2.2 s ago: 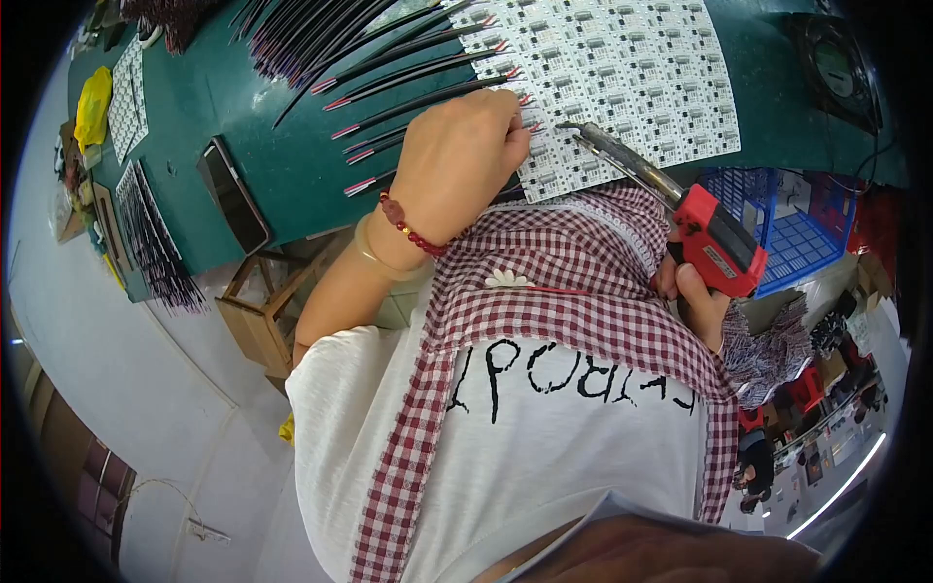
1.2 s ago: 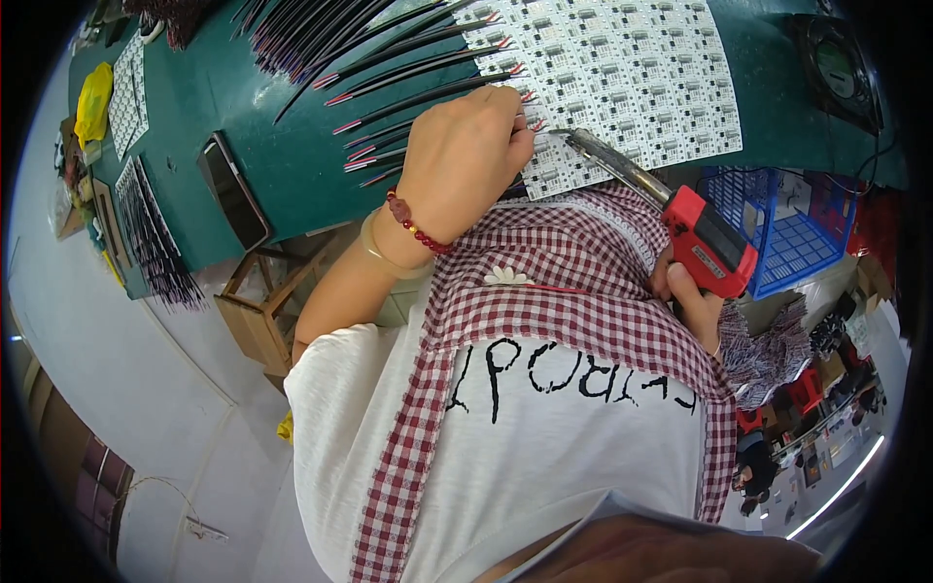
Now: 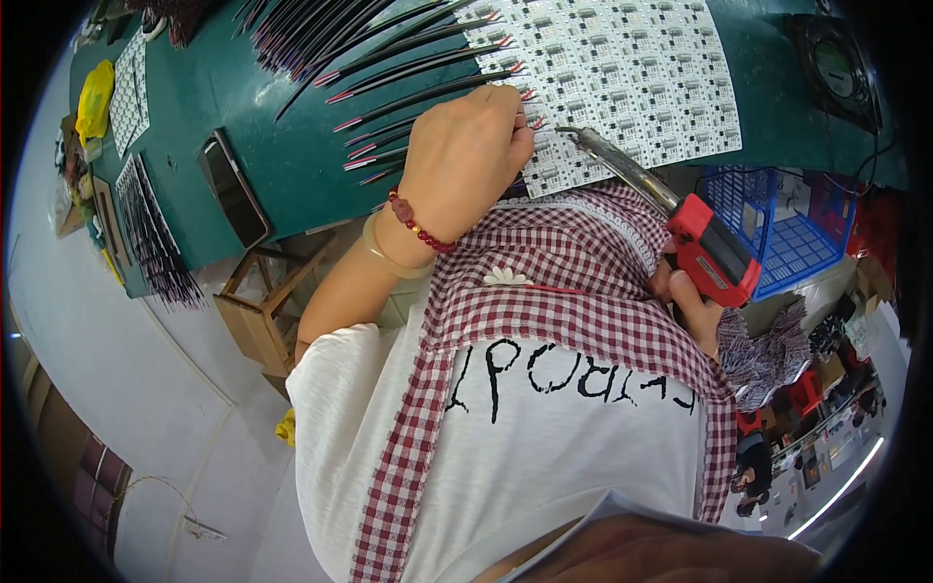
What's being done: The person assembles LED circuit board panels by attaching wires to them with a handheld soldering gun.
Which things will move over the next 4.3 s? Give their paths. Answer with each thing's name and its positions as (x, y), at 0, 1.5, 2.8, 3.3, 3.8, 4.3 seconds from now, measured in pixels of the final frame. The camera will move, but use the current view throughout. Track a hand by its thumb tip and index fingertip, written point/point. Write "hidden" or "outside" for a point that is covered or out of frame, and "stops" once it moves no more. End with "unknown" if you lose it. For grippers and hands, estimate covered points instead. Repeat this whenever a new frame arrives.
red soldering gun: (695, 227) (689, 229) (691, 231) (687, 230) (710, 207) (701, 211)
right hand: (664, 274)/(664, 248) (663, 279)/(668, 246) (668, 279)/(668, 247) (664, 275)/(661, 262) (714, 252)/(685, 229) (699, 256)/(678, 244)

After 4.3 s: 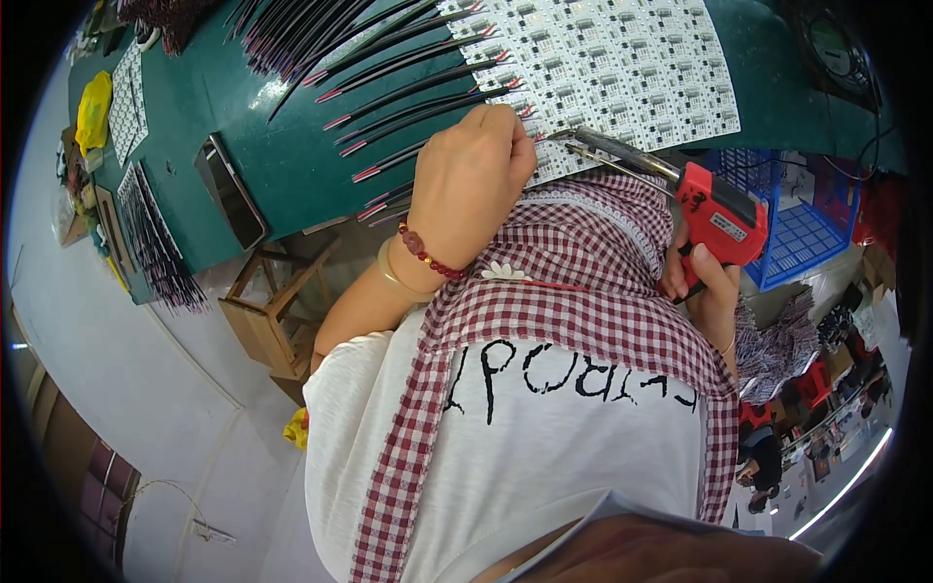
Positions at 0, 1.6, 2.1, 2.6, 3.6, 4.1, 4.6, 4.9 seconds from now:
red soldering gun: (701, 198) (696, 220) (699, 222) (693, 223) (691, 222) (703, 221) (704, 199) (694, 193)
black wire with red tips: (391, 201) (384, 188) (384, 185) (380, 174) (385, 179) (385, 182) (391, 192) (391, 192)
black wire with red tips: (394, 160) (394, 160) (394, 160) (394, 160) (394, 160) (394, 160) (384, 168) (383, 194)
left hand: (518, 143)/(508, 142) (524, 143)/(512, 137) (523, 146)/(511, 141) (527, 144)/(513, 137) (527, 144)/(511, 142) (527, 146)/(511, 144) (510, 125)/(496, 117) (511, 127)/(500, 122)
right hand: (701, 244)/(680, 232) (681, 270)/(670, 243) (684, 272)/(674, 243) (677, 274)/(669, 249) (672, 272)/(667, 244) (685, 271)/(676, 232) (687, 251)/(673, 210) (675, 245)/(667, 214)

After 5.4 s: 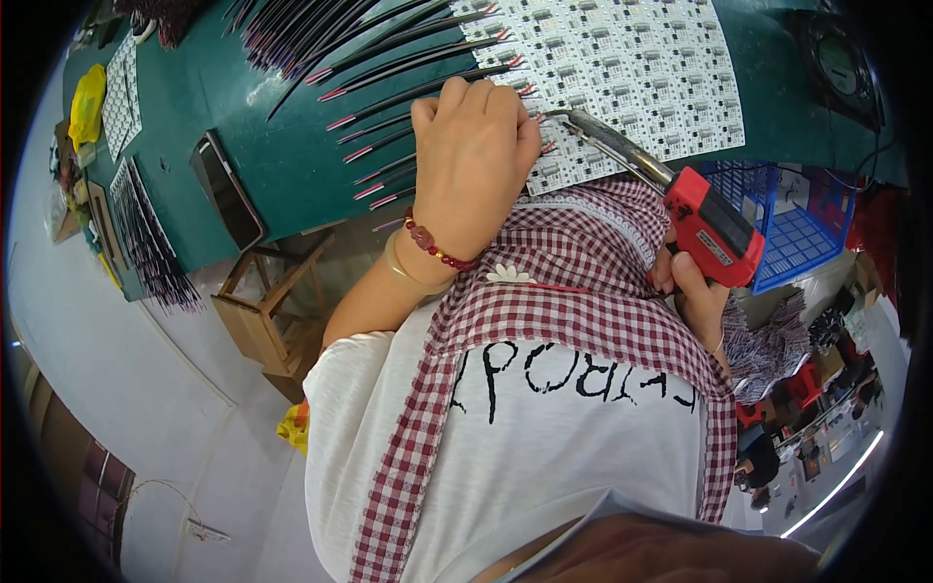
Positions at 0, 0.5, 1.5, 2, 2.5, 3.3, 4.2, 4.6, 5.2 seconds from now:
red soldering gun: (694, 204) (699, 204) (693, 212) (695, 214) (702, 217) (764, 201) (798, 208) (802, 195) (785, 174)
black wire with red tips: (392, 179) (391, 181) hidden hidden (388, 186) (432, 163) stops
right hand: (673, 255)/(666, 227) (678, 256)/(669, 222) (671, 262)/(666, 234) (670, 265)/(667, 233) (674, 267)/(671, 235) (740, 240)/(724, 198) (776, 239)/(761, 196) (780, 228)/(761, 186) (766, 215)/(742, 169)

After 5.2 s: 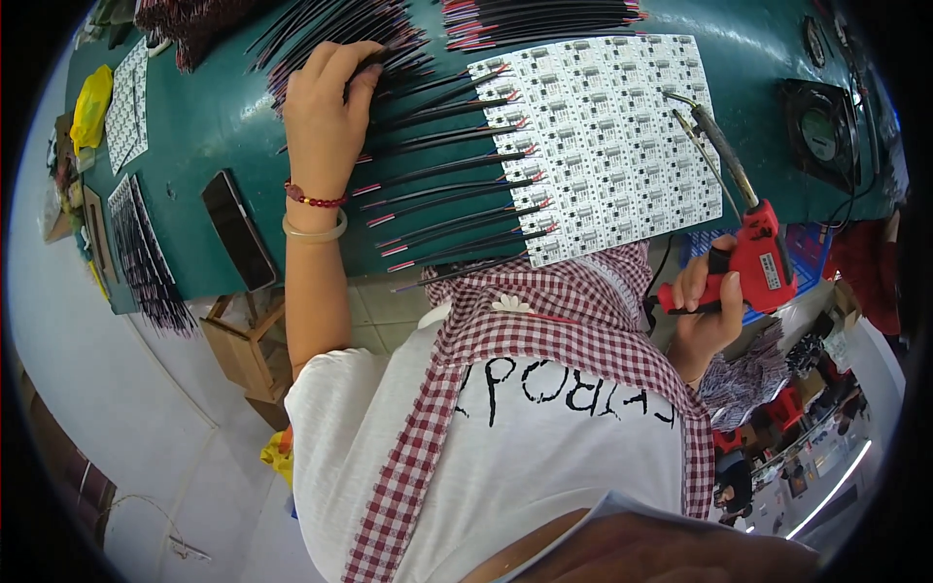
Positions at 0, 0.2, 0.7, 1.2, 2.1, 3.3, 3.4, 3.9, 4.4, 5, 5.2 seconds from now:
red soldering gun: (758, 236) (755, 233) (744, 230) (747, 243) (766, 267) (734, 218) (716, 234) (672, 279) (679, 278) stops
black wire with red tips: hidden hidden hidden hidden hidden (425, 301) (425, 293) (420, 285) (423, 289) (420, 285) (414, 259)
left hand: (371, 66)/(371, 48) (368, 63)/(368, 48) (393, 77)/(384, 69) (382, 58)/(372, 47) outside (533, 238)/(528, 238) (535, 233)/(527, 235) (536, 223)/(524, 221) stops
right hand: (738, 273)/(719, 232) (736, 272)/(717, 232) (725, 270)/(704, 232) (727, 281)/(707, 242) (741, 299)/(727, 257) (715, 246)/(691, 207) (702, 273)/(678, 232) (656, 318)/(650, 287) (657, 320)/(656, 291) stops

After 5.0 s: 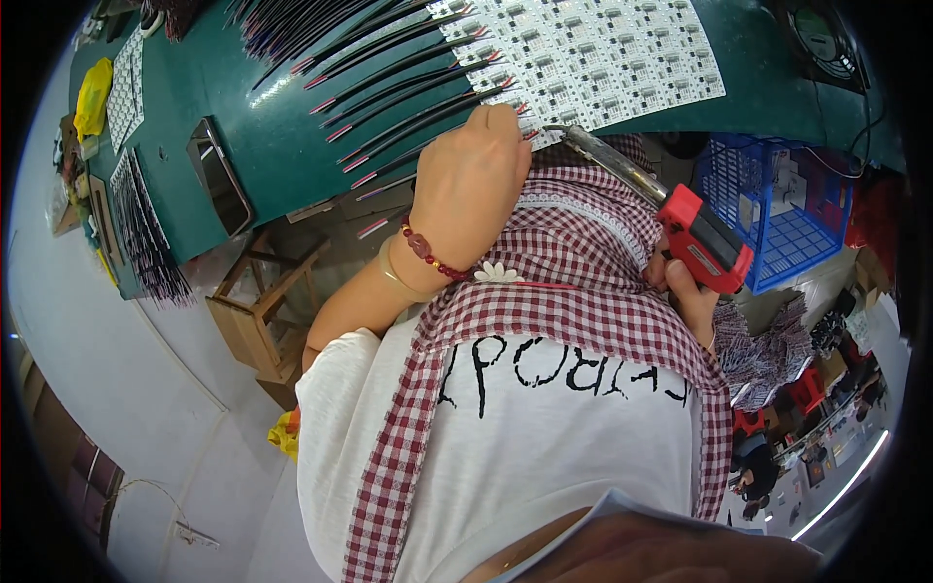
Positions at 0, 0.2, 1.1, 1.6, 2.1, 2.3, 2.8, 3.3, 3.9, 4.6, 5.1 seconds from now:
red soldering gun: (685, 217) (689, 220) (692, 231) (681, 230) (692, 229) (684, 227) (688, 227) (683, 230) (711, 225) (777, 182) (815, 207)
black wire with red tips: (391, 220) (384, 191) (386, 187) (387, 185) (381, 178) (383, 181) hidden hidden (381, 180) hidden hidden
right hand: (665, 265)/(661, 239) (670, 267)/(665, 242) (662, 276)/(664, 249) (653, 277)/(655, 257) (664, 273)/(663, 250) (662, 273)/(662, 247) (660, 272)/(661, 241) (659, 273)/(660, 244) (693, 265)/(682, 222) (763, 214)/(740, 175) (797, 231)/(782, 190)

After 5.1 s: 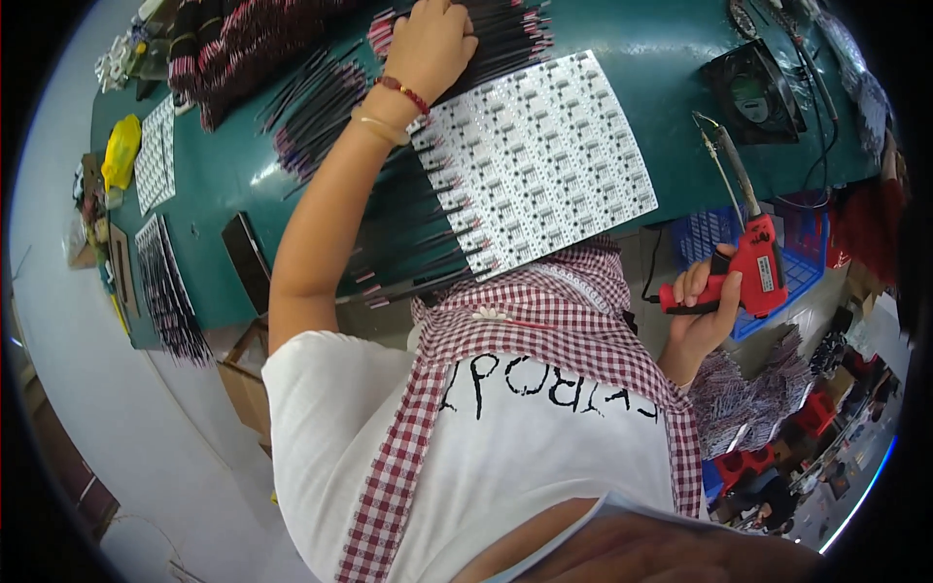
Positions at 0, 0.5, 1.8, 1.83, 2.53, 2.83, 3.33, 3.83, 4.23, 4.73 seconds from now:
red soldering gun: (755, 248) (766, 222) (635, 188) (632, 189) (627, 209) (617, 213) (613, 217) (600, 215) (589, 210) (587, 208)
black wire with purple tips: hidden (328, 97) (472, 130) (473, 131) (473, 143) (470, 143) (461, 144) (454, 141) stops
left hand: (470, 36)/(461, 29) (331, 112)/(318, 94) (462, 133)/(447, 125) (461, 134)/(448, 126) (459, 132)/(450, 124) (456, 135)/(447, 127) (447, 134)/(434, 128) (440, 137)/(429, 130) (435, 142)/(427, 129) (429, 141)/(420, 132)
right hand: (740, 273)/(725, 242) (755, 250)/(737, 219) (629, 234)/(615, 218) (624, 235)/(611, 220) (609, 252)/(600, 240) (599, 255)/(590, 264) (591, 262)/(583, 272) (581, 259)/(573, 239) (574, 254)/(566, 259) (572, 250)/(563, 257)

